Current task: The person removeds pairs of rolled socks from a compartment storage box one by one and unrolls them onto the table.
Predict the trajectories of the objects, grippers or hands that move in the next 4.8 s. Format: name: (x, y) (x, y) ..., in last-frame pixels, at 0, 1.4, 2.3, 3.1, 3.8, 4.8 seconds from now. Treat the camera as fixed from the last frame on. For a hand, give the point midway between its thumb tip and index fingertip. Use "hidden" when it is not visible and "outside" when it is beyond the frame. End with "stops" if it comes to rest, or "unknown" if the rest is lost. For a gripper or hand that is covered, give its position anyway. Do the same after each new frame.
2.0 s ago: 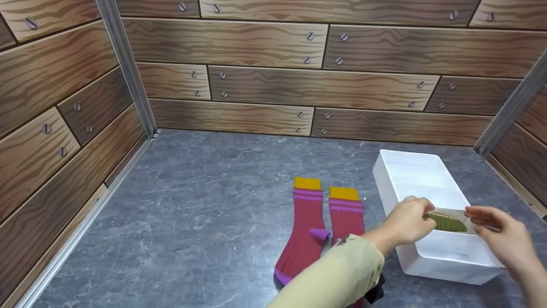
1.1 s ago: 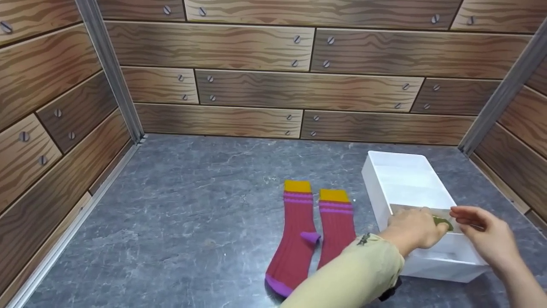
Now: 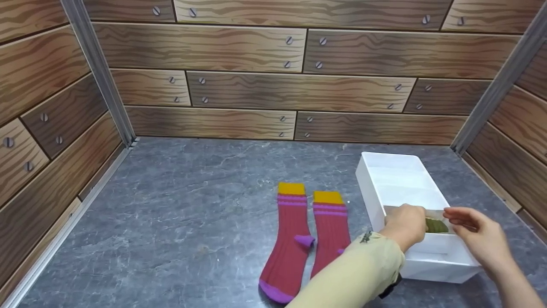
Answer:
cream sock with green and mustard stripes: (435, 226) (435, 220) (435, 209) (390, 196) (314, 197) (240, 242)
cream sock with green and mustard stripes: (435, 226) (435, 220) (435, 209) (390, 196) (314, 197) (240, 242)
left hand: (425, 230) (429, 216) (429, 201) (389, 196) (314, 201) (242, 237)
right hand: (452, 219) (446, 213) (433, 209) (392, 197) (321, 199) (256, 242)

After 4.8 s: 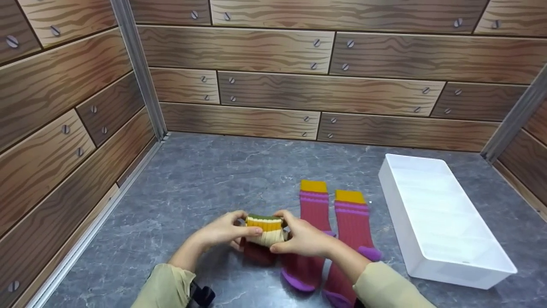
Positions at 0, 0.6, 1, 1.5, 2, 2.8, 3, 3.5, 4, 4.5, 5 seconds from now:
left hand: (266, 228) (268, 228) (274, 236) (273, 234) (270, 238) (275, 221) (275, 223) (276, 220) (274, 214) (273, 211) (272, 204)
right hand: (279, 233) (279, 237) (283, 231) (284, 235) (282, 233) (285, 221) (287, 219) (288, 219) (281, 229) (274, 254) (274, 260)

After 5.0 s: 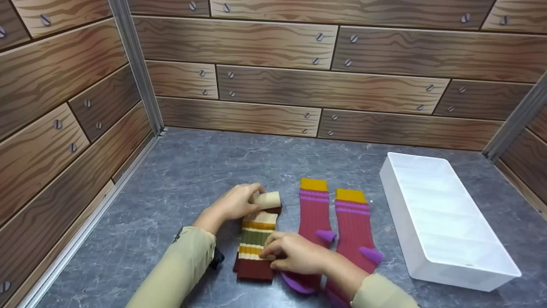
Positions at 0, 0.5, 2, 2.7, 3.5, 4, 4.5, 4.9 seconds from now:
cream sock with green and mustard stripes: (258, 231) (258, 233) (260, 233) (260, 231) (259, 232) (259, 232) (259, 230) (243, 228)
left hand: (271, 203) (273, 203) (275, 194) (272, 187) (274, 192) (277, 190) (269, 196) (229, 196)
right hand: (274, 261) (271, 267) (269, 287) (268, 289) (268, 289) (267, 289) (264, 295) (272, 279)

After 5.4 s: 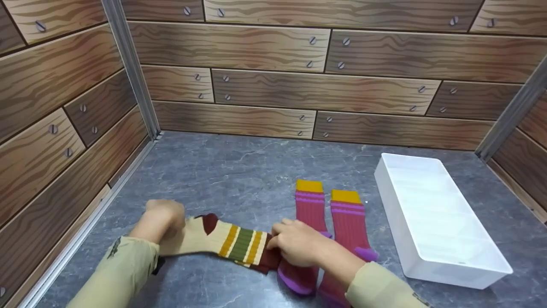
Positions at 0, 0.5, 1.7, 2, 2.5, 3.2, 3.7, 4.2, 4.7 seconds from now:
cream sock with green and mustard stripes: (214, 239) (219, 242) (222, 246) (222, 249) (236, 251) (248, 241) (252, 232) (256, 225) (259, 221)
left hand: (185, 228) (215, 246) (247, 241) (229, 252) (242, 258) (256, 246) (257, 244) (262, 235) (267, 221)
right hand: (281, 251) (289, 235) (284, 238) (285, 235) (282, 229) (279, 228) (265, 251) (264, 275) (264, 276)

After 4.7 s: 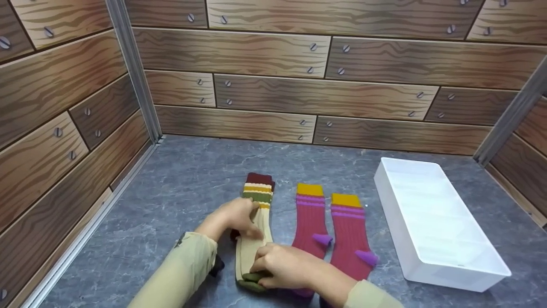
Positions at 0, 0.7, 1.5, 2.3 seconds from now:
cream sock with green and mustard stripes: (260, 224) (254, 227) (213, 224) hidden
left hand: (268, 224) (258, 203) (230, 194) unknown
right hand: (265, 278) (267, 271) (226, 267) unknown

